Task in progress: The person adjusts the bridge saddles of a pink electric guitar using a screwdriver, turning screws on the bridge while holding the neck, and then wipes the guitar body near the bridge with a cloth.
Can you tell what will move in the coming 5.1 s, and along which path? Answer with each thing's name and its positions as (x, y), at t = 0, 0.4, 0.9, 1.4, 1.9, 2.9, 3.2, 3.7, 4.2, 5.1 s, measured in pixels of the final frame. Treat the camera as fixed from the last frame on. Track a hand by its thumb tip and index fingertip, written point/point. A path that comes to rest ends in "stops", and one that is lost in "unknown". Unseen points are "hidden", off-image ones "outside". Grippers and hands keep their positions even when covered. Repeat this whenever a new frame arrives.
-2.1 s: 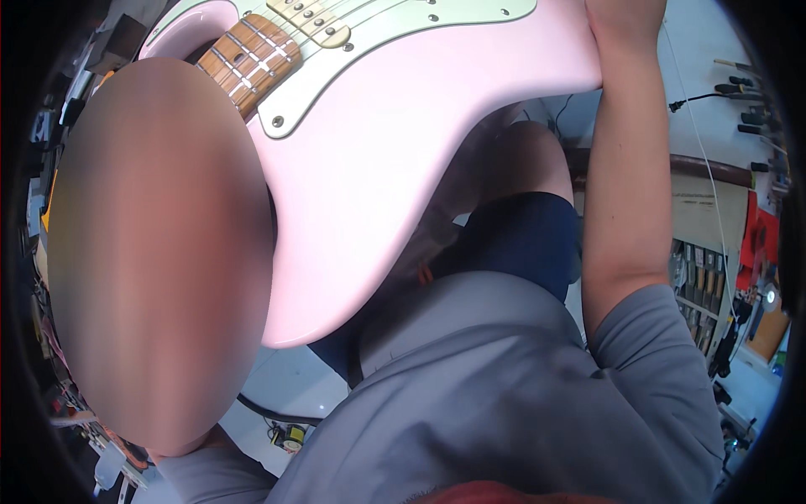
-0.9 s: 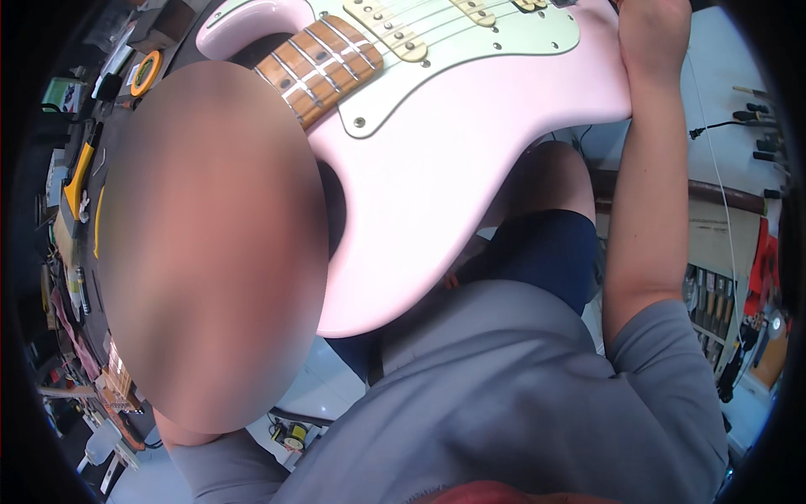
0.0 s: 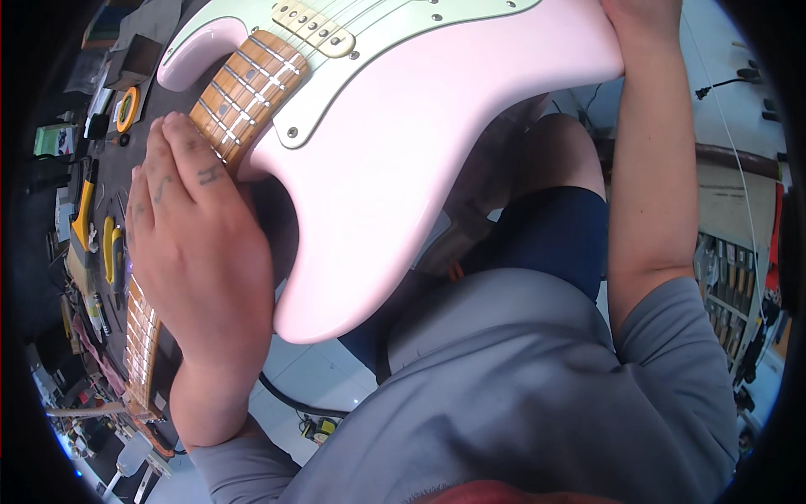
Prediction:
left hand: (198, 168)/(173, 115) (209, 167)/(177, 108) (199, 167)/(174, 114) (230, 179)/(175, 121) (211, 174)/(176, 113) (214, 178)/(181, 111) (215, 175)/(187, 107) (213, 179)/(182, 109) (208, 178)/(180, 112) (207, 181)/(181, 111)

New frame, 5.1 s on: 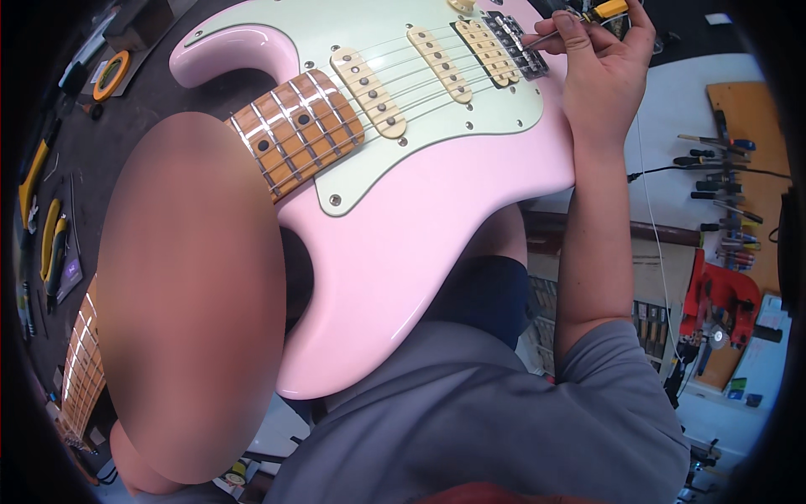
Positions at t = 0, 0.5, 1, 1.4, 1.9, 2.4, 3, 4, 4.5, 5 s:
yellow-handled screwdriver: (588, 18) (589, 19) (588, 17) (590, 13) (591, 18) (607, 30) (618, 30) stops
left hand: (193, 207)/(193, 117) (189, 210)/(190, 115) (191, 206)/(190, 117) (188, 206)/(190, 118) (191, 202)/(197, 112) (200, 266)/(155, 168) (97, 452)/(97, 440) (77, 420)/(87, 425) (85, 438)/(88, 434) (91, 437)/(89, 436)
right hand: (566, 13)/outside (565, 15)/outside (561, 18)/outside (568, 10)/outside (580, 6)/outside (594, 26)/(635, 15) (459, 78)/(458, 62) (483, 78)/(487, 64) (453, 85)/(462, 71) (503, 91)/(519, 75)

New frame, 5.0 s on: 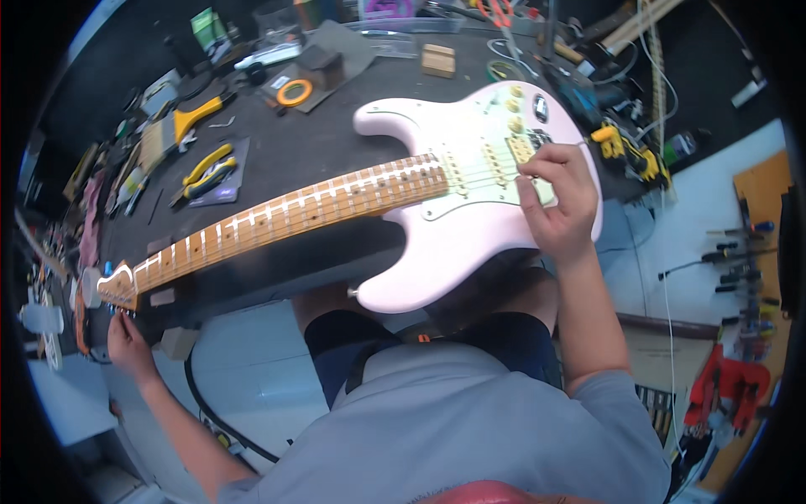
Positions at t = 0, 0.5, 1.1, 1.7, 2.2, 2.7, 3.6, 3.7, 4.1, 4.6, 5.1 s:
left hand: (122, 313)/(118, 312) (116, 309)/(120, 306) (111, 315)/(103, 304) (378, 195)/(397, 148) (376, 188)/(390, 148) stops
right hand: (522, 181)/(529, 173) (575, 136)/(567, 133) (564, 138)/(560, 139) (561, 140)/(555, 147) (565, 139)/(557, 149) (570, 137)/(562, 148) (572, 139)/(571, 137) (567, 141)/(569, 139) (564, 138)/(569, 137) (563, 139)/(562, 138) (579, 132)/(568, 138)

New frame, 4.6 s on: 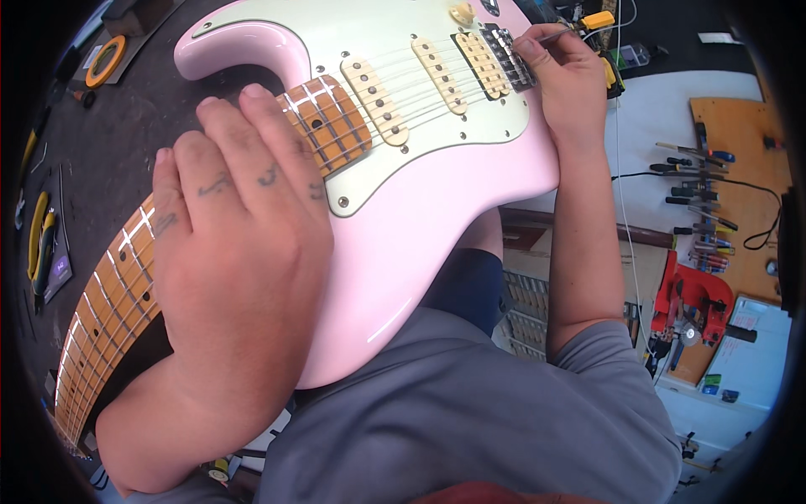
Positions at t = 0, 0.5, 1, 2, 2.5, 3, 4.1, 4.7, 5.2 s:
yellow-handled screwdriver: (578, 26) (583, 30) (579, 29) (580, 29) (577, 26) (577, 23) (570, 34) (573, 28) (560, 22)
right hand: (524, 38)/(519, 36) (553, 32)/(530, 37) (552, 34)/(529, 39) (538, 39)/(531, 37) (526, 40)/(530, 35) (523, 33)/(525, 27) (510, 44)/(516, 40) stops

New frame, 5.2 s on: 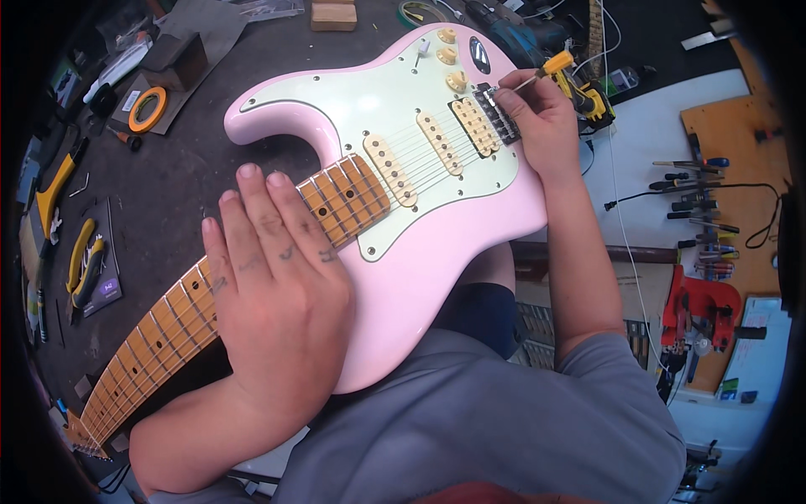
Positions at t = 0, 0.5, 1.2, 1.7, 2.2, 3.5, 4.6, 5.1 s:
right hand: (498, 93)/(500, 92) (511, 91)/(511, 89) (512, 91)/(511, 90) (511, 91)/(510, 90) (510, 93)/(509, 91) (514, 79)/(501, 83) (540, 58)/(517, 71) (538, 59)/(518, 71)

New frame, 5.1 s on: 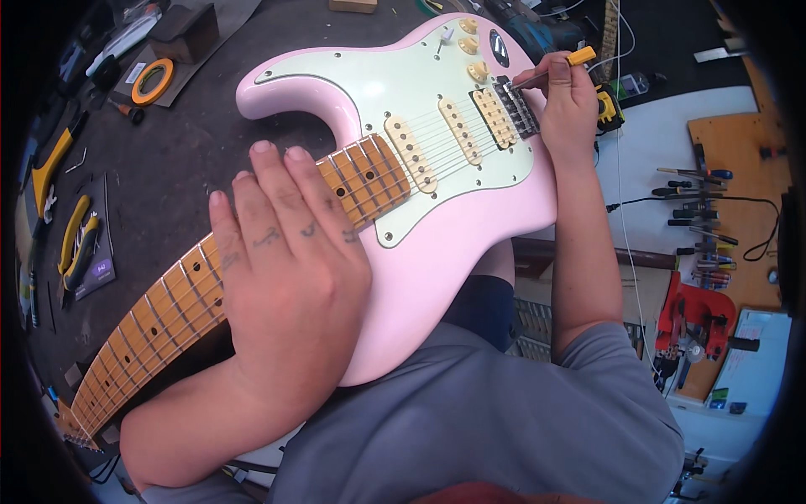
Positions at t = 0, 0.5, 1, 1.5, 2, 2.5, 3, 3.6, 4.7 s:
yellow-handled screwdriver: (563, 64) (567, 64) (524, 77) (518, 79) (600, 99) (534, 321) (219, 364) (222, 372) (222, 344)
left hand: (289, 219)/(286, 154) (292, 219)/(286, 153) (295, 218)/(286, 155) (296, 222)/(284, 157) (301, 225)/(285, 158) (458, 388)/(507, 317) (212, 387)/(210, 380) (216, 382)/(190, 357) (207, 360)/(198, 355)
right hand: (558, 57)/(536, 67) (563, 55)/(539, 65) (509, 90)/(506, 86) (507, 83)/(504, 82) (594, 106)/(589, 94) (499, 348)/(509, 315) (462, 242)/(471, 225) (435, 161)/(417, 125) (375, 117)/(383, 117)

